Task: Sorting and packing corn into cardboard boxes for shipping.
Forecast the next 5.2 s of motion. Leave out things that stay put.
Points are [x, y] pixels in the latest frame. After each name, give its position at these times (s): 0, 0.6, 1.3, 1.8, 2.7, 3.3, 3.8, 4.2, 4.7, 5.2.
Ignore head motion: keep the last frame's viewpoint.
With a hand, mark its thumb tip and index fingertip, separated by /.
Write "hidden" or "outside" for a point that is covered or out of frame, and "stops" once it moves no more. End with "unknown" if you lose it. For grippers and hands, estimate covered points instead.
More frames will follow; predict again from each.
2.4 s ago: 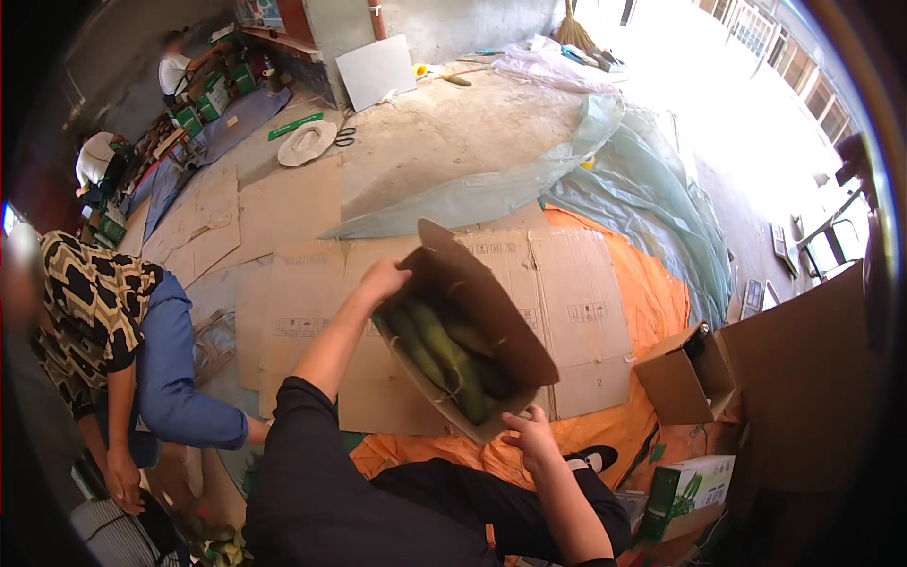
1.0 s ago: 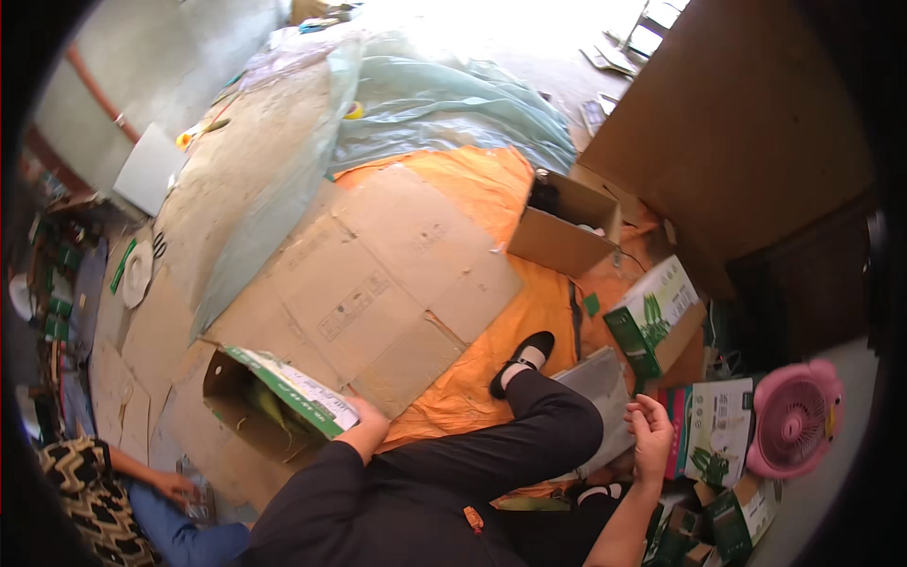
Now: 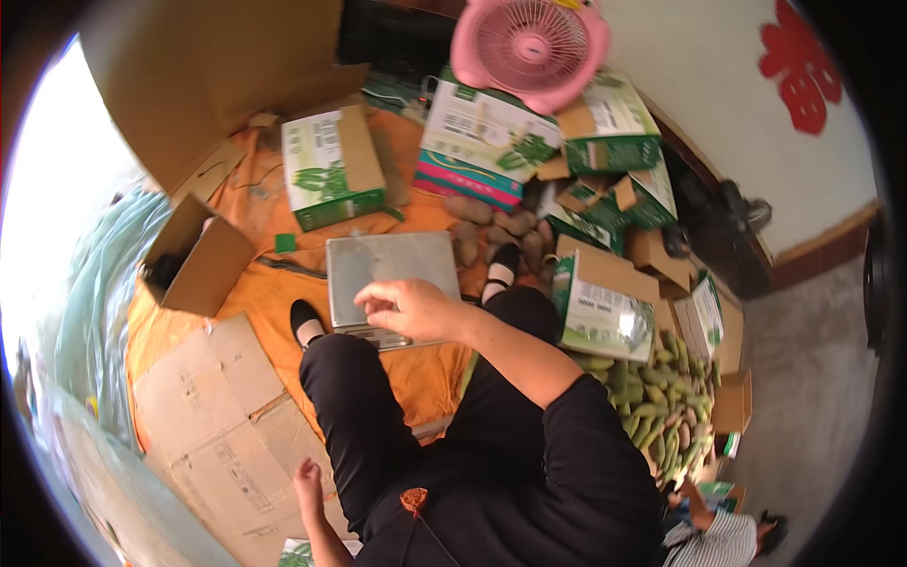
open carton with yellow cord handle: [607, 302] [610, 306] [597, 303] [630, 320] [434, 245] [453, 256] [441, 258] [486, 267] [528, 273] [479, 265]
left hand: [315, 466]/[309, 459] [356, 323]/[355, 293] [341, 311]/[337, 287] [353, 294]/[349, 274] [322, 301]/[321, 276] [353, 286]/[356, 261] [332, 270]/[332, 251] [392, 280]/[387, 254] [382, 305]/[383, 294] [391, 306]/[386, 295]
right hand: [374, 319]/[362, 303] [595, 280]/[594, 275] [606, 288]/[606, 271] [623, 355]/[625, 345] [377, 294]/[378, 300] [494, 286]/[493, 266] [438, 321]/[436, 304] [436, 306]/[431, 305] [468, 302]/[472, 291] [587, 387]/[596, 382]

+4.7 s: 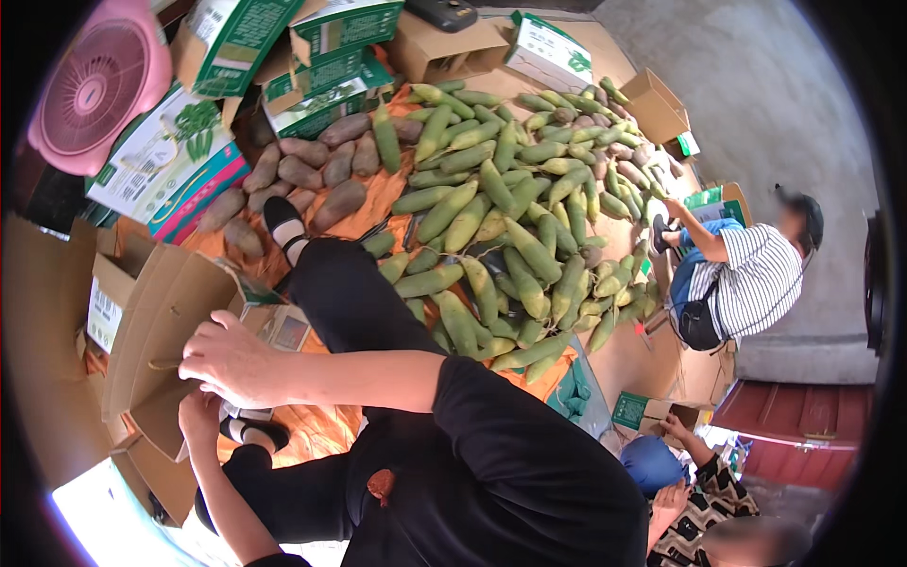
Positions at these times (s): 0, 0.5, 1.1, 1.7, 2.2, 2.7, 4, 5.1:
open carton with yellow cord handle: [184, 340] [189, 339] [183, 350] [179, 348] [168, 345] [165, 346] [180, 339] [167, 355]
green radish with long root: hidden hidden [481, 273] [390, 175] [163, 355] hidden [226, 316] hidden
green radish: hidden hidden hidden hidden hidden hidden [392, 238] [180, 276]
right hand: [206, 387]/[196, 379] [465, 236]/[470, 221] [481, 299]/[498, 278] [393, 206]/[402, 160] [175, 340]/[162, 328] [180, 336]/[163, 302] [393, 252]/[395, 219] [192, 334]/[176, 315]

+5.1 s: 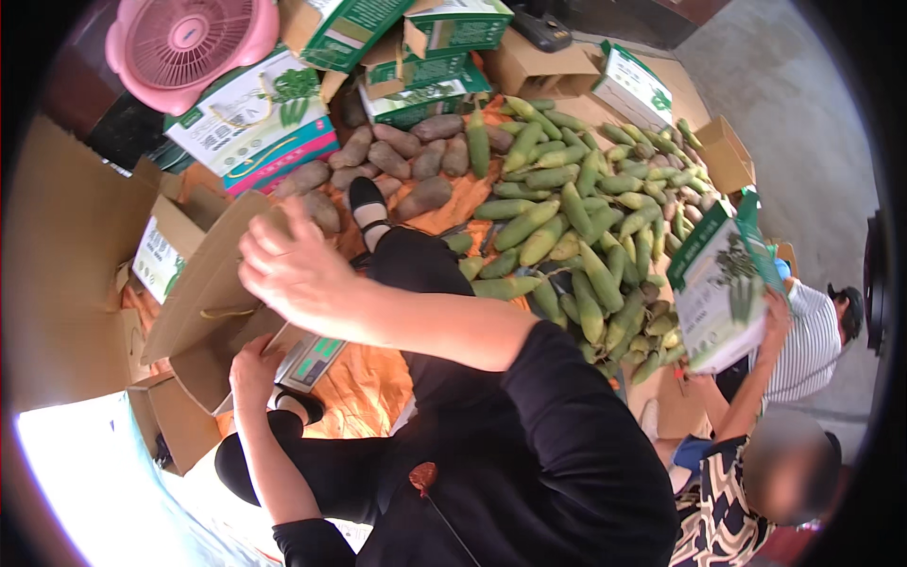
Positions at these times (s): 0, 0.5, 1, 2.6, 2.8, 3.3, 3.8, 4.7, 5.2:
open carton with yellow cord handle: [227, 305] [257, 289] [257, 289] [257, 289] [257, 289] [257, 289] [257, 289] [257, 289] [246, 300]
left hand: [276, 353]/[268, 337] [269, 323]/[267, 285] [255, 346]/[250, 328] [266, 351]/[254, 314] [270, 353]/[256, 318] [241, 343]/[237, 308] [270, 332]/[259, 293] [268, 345]/[254, 315] [272, 363]/[247, 333]
right hand: [272, 288]/[258, 266] [256, 336]/[216, 294] unknown

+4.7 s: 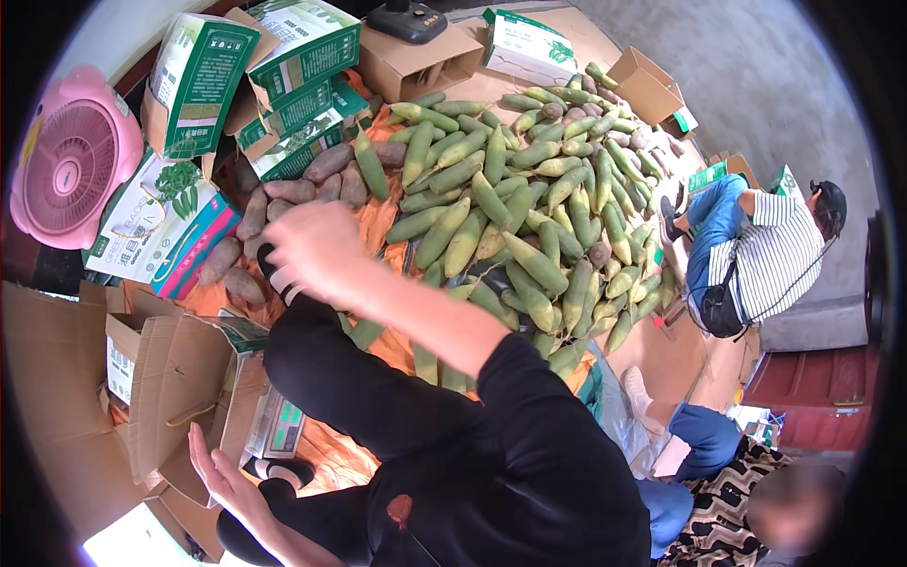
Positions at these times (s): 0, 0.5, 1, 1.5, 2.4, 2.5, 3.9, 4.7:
long pale green radish: [534, 264] [527, 255] [525, 255] [482, 241] [180, 403] [194, 397] [231, 388] [231, 388]
plump green radish: hidden hidden hidden hidden hidden hidden [546, 284] [548, 265]
left hand: [214, 452]/[196, 427] [240, 452]/[209, 432] [233, 448]/[225, 442] [244, 440]/[239, 436] [248, 434]/[244, 434] [251, 431]/[246, 431] [239, 440]/[231, 437] [246, 437]/[238, 430]
right hand: [285, 259]/[290, 242] [522, 268]/[531, 246] [530, 272]/[536, 252] [496, 271]/[498, 234] [174, 422]/[180, 379] [183, 410]/[202, 380] [480, 289]/[480, 274] [519, 277]/[526, 278]

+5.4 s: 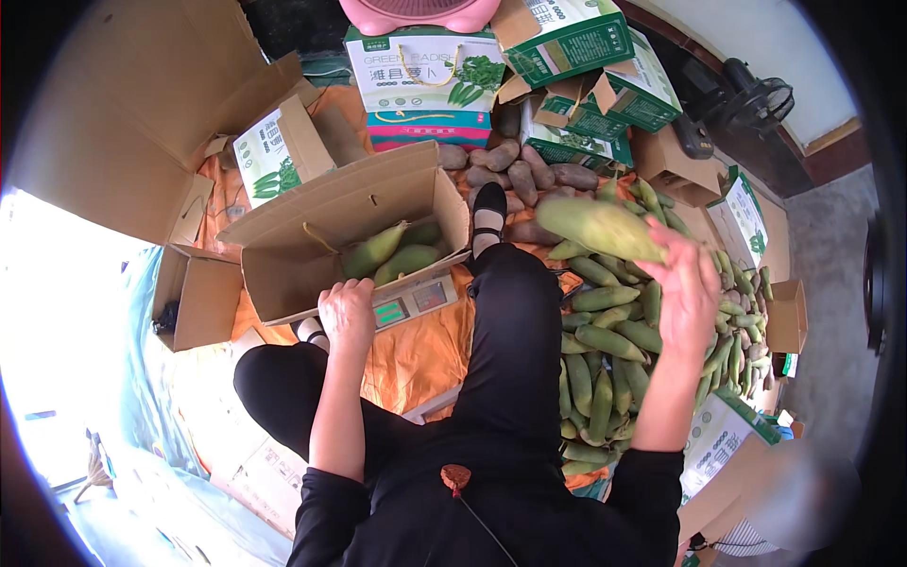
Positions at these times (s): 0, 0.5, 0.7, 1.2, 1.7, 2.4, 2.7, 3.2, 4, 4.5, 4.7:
open carton with yellow cord handle: [351, 238] [347, 229] [358, 228] [355, 228] [357, 232] [362, 228] [360, 229] [356, 231] [334, 224] [357, 226] [364, 228]
plump green radish: [598, 227] [341, 248] stops
green and white printed carton: [730, 461] [730, 461] [730, 461] [730, 461] [713, 167] [673, 170] [693, 205] [693, 207] [640, 204] stops
left hand: [365, 296]/[369, 296] [361, 292]/[360, 288] [357, 295]/[356, 287] [352, 296]/[352, 289] [352, 300]/[351, 296] [358, 306]/[356, 300] [355, 299]/[354, 295] [351, 300]/[351, 293] [333, 290]/[332, 281] [344, 298]/[343, 289] [350, 292]/[348, 282]
right hand: [690, 247]/[663, 248] [437, 210]/[445, 175] [535, 244]/[534, 226] [574, 324]/[574, 321] [585, 202]/[586, 200] [596, 167]/[598, 168] [664, 222]/[665, 219] [698, 237]/[702, 241] [632, 345]/[651, 315] [639, 263]/[649, 237] [627, 299]/[632, 293]

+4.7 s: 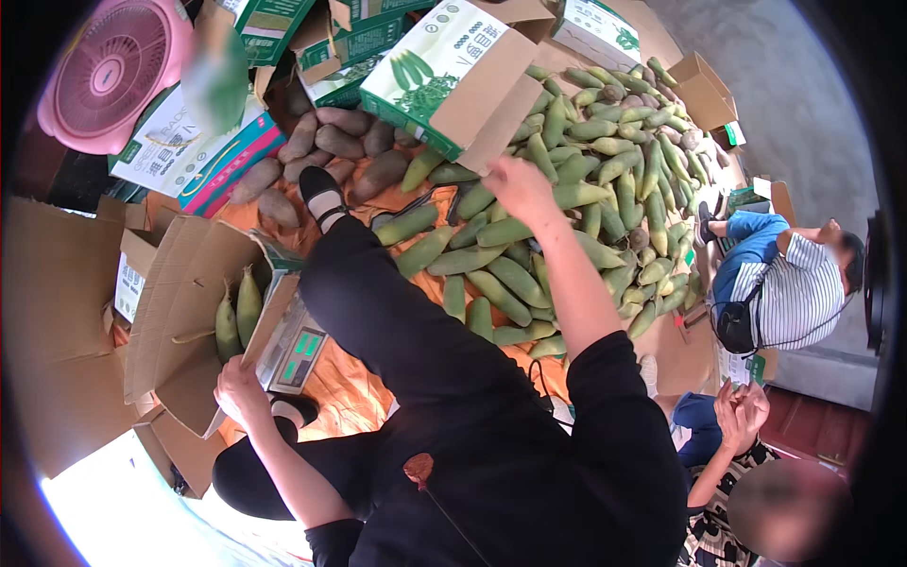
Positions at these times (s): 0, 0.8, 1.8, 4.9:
thick green radish: hidden [543, 279] [183, 298] [217, 344]
left hand: [248, 369]/[241, 363] [246, 375]/[239, 368] [184, 448]/[165, 437] unknown
right hand: [488, 188]/[491, 177] [546, 311]/[564, 299] [250, 275]/[208, 241] [265, 279]/[247, 254]

